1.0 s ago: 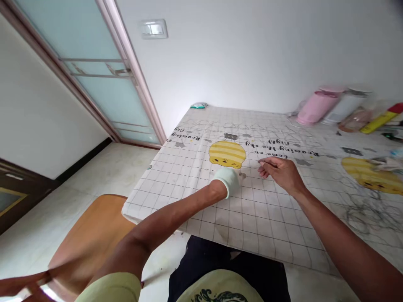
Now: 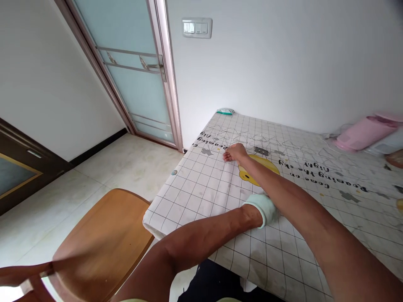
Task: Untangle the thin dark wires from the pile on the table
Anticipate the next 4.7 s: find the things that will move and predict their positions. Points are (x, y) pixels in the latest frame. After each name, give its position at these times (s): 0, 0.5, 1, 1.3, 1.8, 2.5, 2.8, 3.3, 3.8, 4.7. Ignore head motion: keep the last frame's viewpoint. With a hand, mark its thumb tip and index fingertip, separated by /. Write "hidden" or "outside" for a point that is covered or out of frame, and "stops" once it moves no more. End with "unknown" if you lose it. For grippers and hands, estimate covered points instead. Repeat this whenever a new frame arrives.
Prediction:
thin dark curled wire strand: outside outside outside outside outside outside outside outside (396, 227) outside
right hand: (224, 150)/(225, 150) (243, 165)/(245, 168) outside/(398, 232) outside/(388, 255) (372, 244)/(364, 244) (349, 213)/(337, 214) (350, 206)/(329, 202) (342, 203)/(329, 201) (336, 204)/(321, 202) (373, 217)/(344, 209)

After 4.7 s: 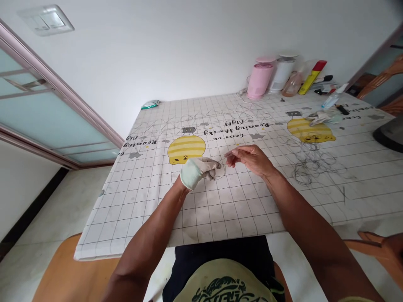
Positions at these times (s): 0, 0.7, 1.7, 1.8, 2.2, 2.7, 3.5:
left hand: (218, 164)/(219, 167) (224, 165)/(225, 169) (223, 163)/(228, 168) (223, 162)/(228, 169) (212, 157)/(219, 162) (211, 158)/(216, 166) (212, 157)/(215, 156)
right hand: (234, 152)/(226, 155) (224, 163)/(223, 161) (222, 158)/(219, 158) (221, 158)/(218, 158) (228, 153)/(221, 155) (220, 161)/(218, 164) (226, 157)/(218, 161)

